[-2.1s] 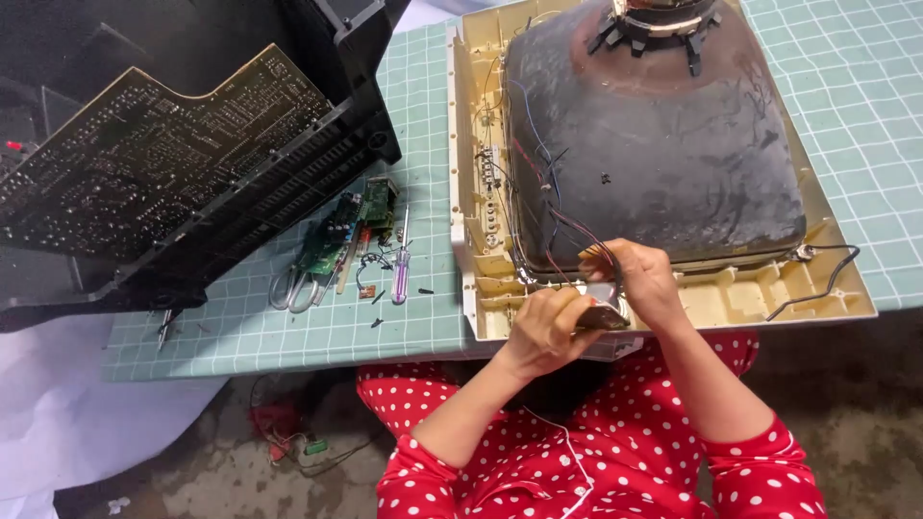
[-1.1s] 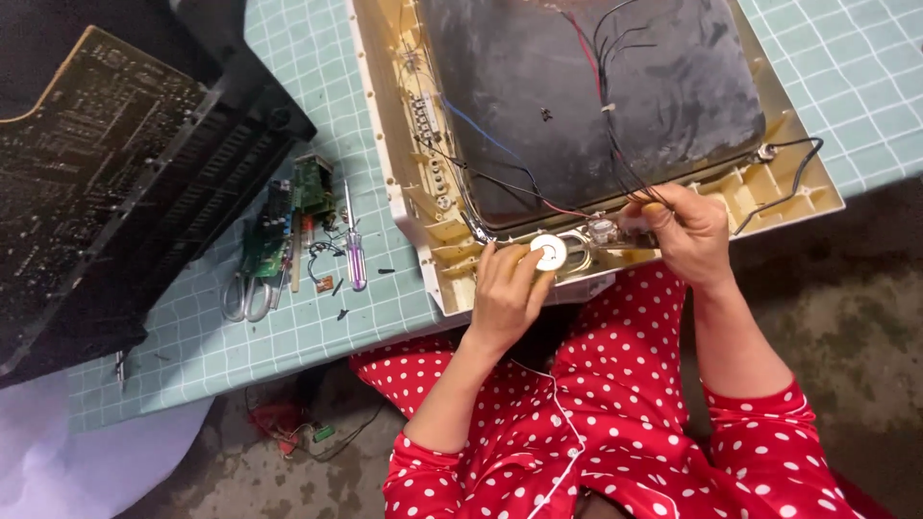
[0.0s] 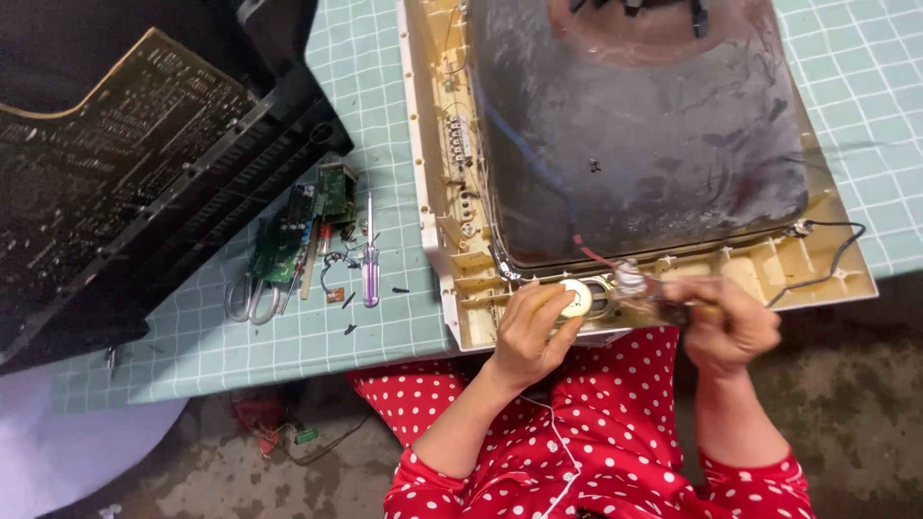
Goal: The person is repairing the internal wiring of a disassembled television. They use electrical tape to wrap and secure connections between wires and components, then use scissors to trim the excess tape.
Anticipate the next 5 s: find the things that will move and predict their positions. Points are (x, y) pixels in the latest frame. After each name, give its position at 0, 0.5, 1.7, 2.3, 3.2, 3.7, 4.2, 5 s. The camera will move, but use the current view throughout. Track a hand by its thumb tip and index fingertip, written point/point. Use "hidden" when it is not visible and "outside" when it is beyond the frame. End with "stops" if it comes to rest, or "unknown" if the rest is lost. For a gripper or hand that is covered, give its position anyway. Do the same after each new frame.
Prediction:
small brown circuit board with white socket: (652, 291) (603, 291) (594, 297) (612, 290) hidden hidden hidden (587, 288)
bundle of thin black wires: (736, 245) (580, 244) (576, 277) (567, 272) (557, 265) (546, 273) (554, 277) (578, 279)
left hand: (580, 316)/(569, 296) (583, 260)/(568, 209) (581, 290)/(582, 290) (561, 274)/(557, 275) (555, 274)/(558, 279) (537, 277)/(548, 280) (542, 280)/(548, 281) (564, 294)/(566, 283)
right hand: (704, 299)/(677, 288) (622, 304)/(611, 290) (582, 278)/(583, 280) (581, 274)/(594, 258) (563, 264)/(568, 266) (564, 274)/(564, 266) (567, 276)/(572, 282) (591, 277)/(592, 274)

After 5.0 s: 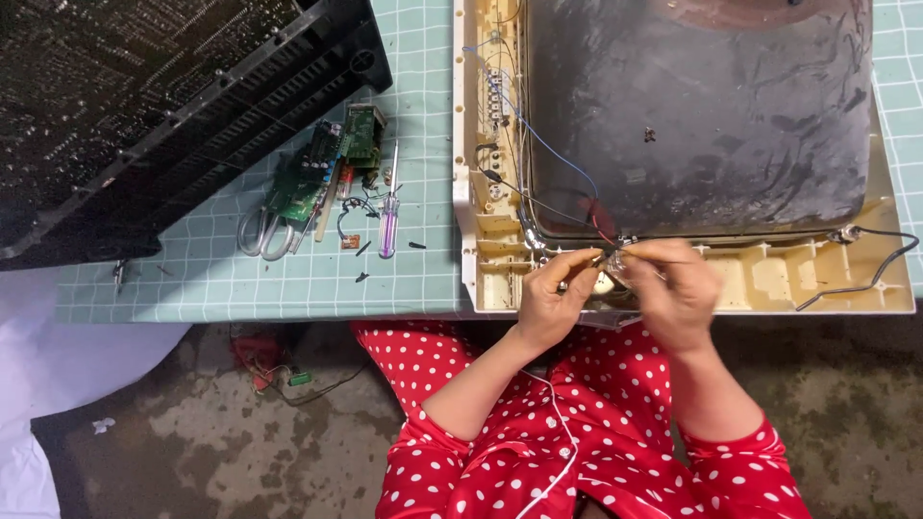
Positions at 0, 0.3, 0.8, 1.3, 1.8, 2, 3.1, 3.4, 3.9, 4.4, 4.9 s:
small brown circuit board with white socket: (617, 265) (649, 280) (653, 279) (656, 281) (632, 259) (638, 255) (676, 278) stops
bundle of thin black wires: (611, 254) (743, 239) (792, 258) (775, 245) (604, 268) (587, 268) (581, 269) (579, 270) (581, 269) (583, 268) (609, 263)
left hand: (594, 268)/(598, 256) (626, 308)/(623, 278) (628, 295)/(622, 287) (627, 293)/(623, 286) (580, 279)/(581, 267) (545, 271)/(544, 260) (364, 231)/(355, 223) (314, 237)/(303, 229) (341, 217)/(339, 212) (328, 209)/(307, 193) (490, 266)/(494, 261)
right hand: (626, 253)/(629, 250) (795, 233)/(803, 239) (890, 248)/(867, 248) (841, 250)/(841, 243) (628, 269)/(619, 262) (611, 270)/(608, 262) (584, 270)/(582, 266) (584, 271)/(584, 266) (585, 269)/(585, 264) (588, 266)/(586, 265) (614, 265)/(613, 262)

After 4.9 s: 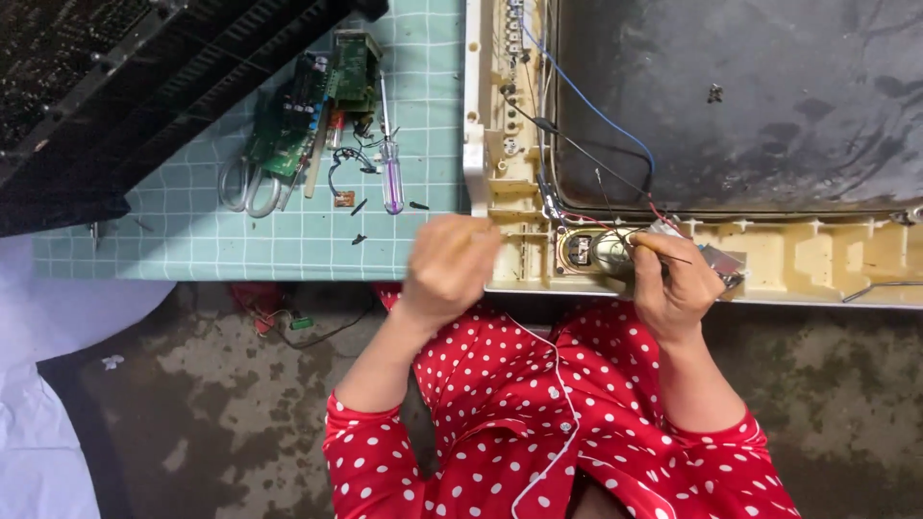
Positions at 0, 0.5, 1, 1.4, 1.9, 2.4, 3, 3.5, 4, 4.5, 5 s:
bundle of thin black wires: (635, 239) (613, 247) (611, 237) (609, 237) (606, 236) (610, 236) (595, 240) stops
roll of black electrical tape: hidden hidden hidden hidden (284, 136) hidden hidden hidden hidden hidden (329, 177)
flat green circuit board: (288, 124) (288, 124) (288, 124) (286, 115) (266, 110) (269, 116) (281, 120) (282, 106) (281, 97) (276, 103) (279, 118)
left hand: (499, 240)/(503, 235) (481, 227)/(476, 217) (337, 178)/(312, 154) (314, 164)/(286, 145) (258, 147)/(249, 130) (294, 167)/(255, 140) (295, 158)/(296, 174) (283, 158)/(279, 143) (296, 151)/(286, 150) (289, 149)/(287, 152) (319, 181)/(322, 178)
right hand: (640, 242)/(639, 238) (612, 245)/(610, 243) (615, 235)/(616, 232) (613, 236)/(613, 235) (612, 237)/(612, 236) (607, 240)/(606, 239) (604, 248)/(604, 246) stops

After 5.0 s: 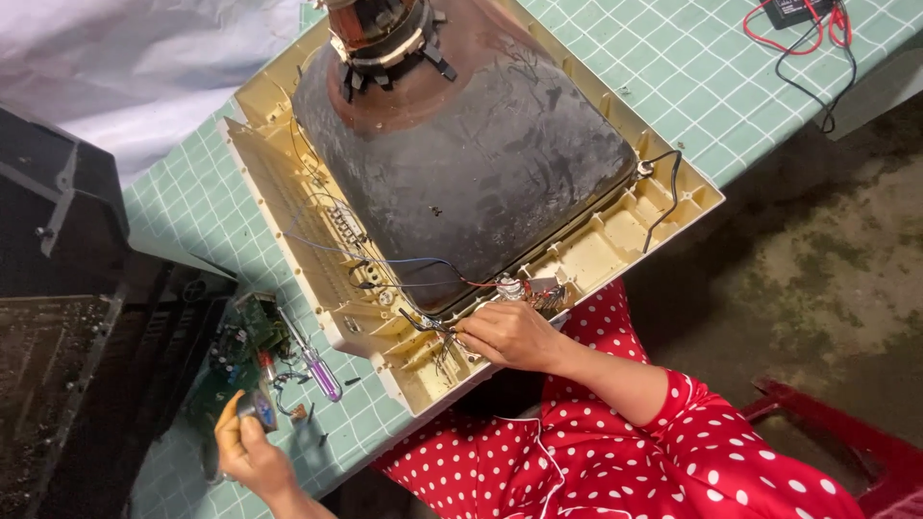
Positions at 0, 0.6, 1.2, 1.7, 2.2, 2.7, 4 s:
small brown circuit board with white socket: (534, 294) (534, 294) (551, 293) stops
bundle of thin black wires: (450, 332) (452, 331) (470, 316) (479, 304) (463, 321) (458, 326) (469, 324)
roll of black electrical tape: (258, 411) (389, 368) (407, 355) (421, 355) (438, 355) stops
left hand: (250, 420)/(254, 415) (398, 390)/(397, 380) (406, 379)/(416, 362) (417, 364)/(429, 368) (440, 342)/(441, 343) (460, 331)/(460, 335) (454, 337)/(451, 331)
right hand: (458, 336)/(461, 330) (460, 335)/(462, 331) (477, 311)/(468, 315) (488, 290)/(481, 295) (479, 301)/(473, 309) (474, 312)/(466, 313) (481, 305)/(480, 307)

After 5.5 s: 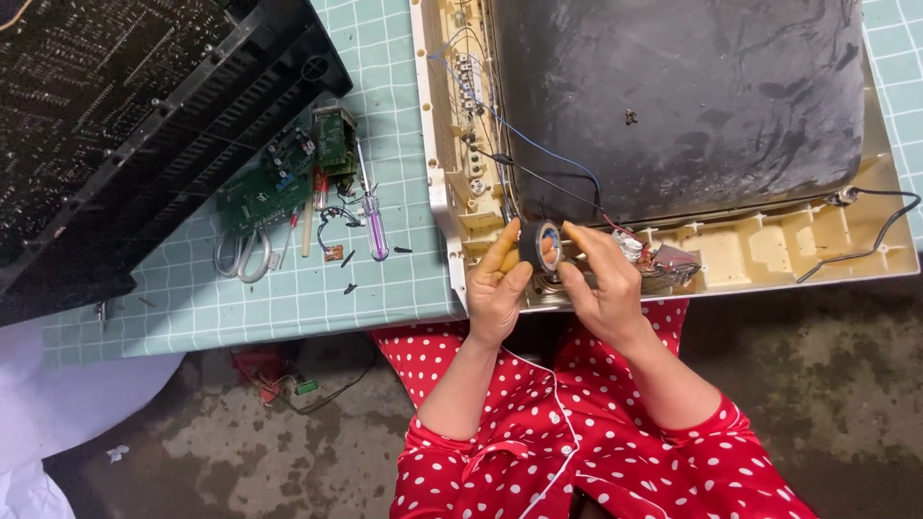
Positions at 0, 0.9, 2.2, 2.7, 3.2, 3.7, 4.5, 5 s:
roll of black electrical tape: (541, 245) (554, 248) (559, 249) (561, 248) (562, 248) (561, 250) (571, 258) (553, 252)
left hand: (531, 270)/(517, 223) (554, 274)/(532, 231) (561, 273)/(541, 235) (563, 273)/(549, 239) (566, 271)/(561, 241) (563, 272)/(548, 236) (568, 283)/(567, 268) (558, 273)/(558, 269)
right hand: (562, 260)/(567, 228) (570, 257)/(571, 248) (577, 261)/(577, 259) (580, 261)/(583, 260) (573, 278)/(583, 270) (568, 266)/(571, 251) (569, 286)/(571, 284) (580, 277)/(599, 246)

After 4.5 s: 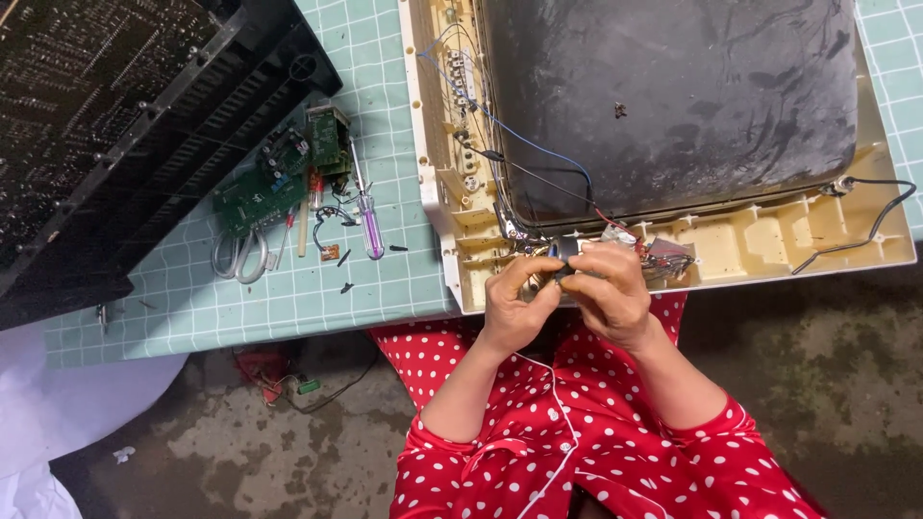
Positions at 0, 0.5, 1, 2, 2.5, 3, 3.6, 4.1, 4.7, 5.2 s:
bundle of thin black wires: hidden (577, 260) (577, 260) (577, 260) (577, 260) (569, 263) (577, 267) (574, 275) (554, 274) (546, 266)
roll of black electrical tape: (562, 255) (543, 250) (553, 279) (567, 299) (633, 276) (632, 277) (610, 261) (592, 260) (581, 263) (577, 267)
left hand: (559, 280)/(558, 265) (548, 270)/(549, 266) (556, 307)/(553, 304) (567, 331)/(565, 327) (532, 258)/(525, 248) (538, 234)/(527, 235) (555, 278)/(551, 262) (568, 287)/(563, 271) (572, 295)/(568, 286) (541, 270)/(546, 257)
right hand: (561, 283)/(562, 281) (571, 274)/(589, 242) (556, 318)/(562, 279) (576, 326)/(561, 311) (646, 292)/(637, 286) (645, 289)/(640, 282) (582, 270)/(604, 249) (570, 271)/(585, 250) (574, 275)/(585, 253) (562, 281)/(577, 260)

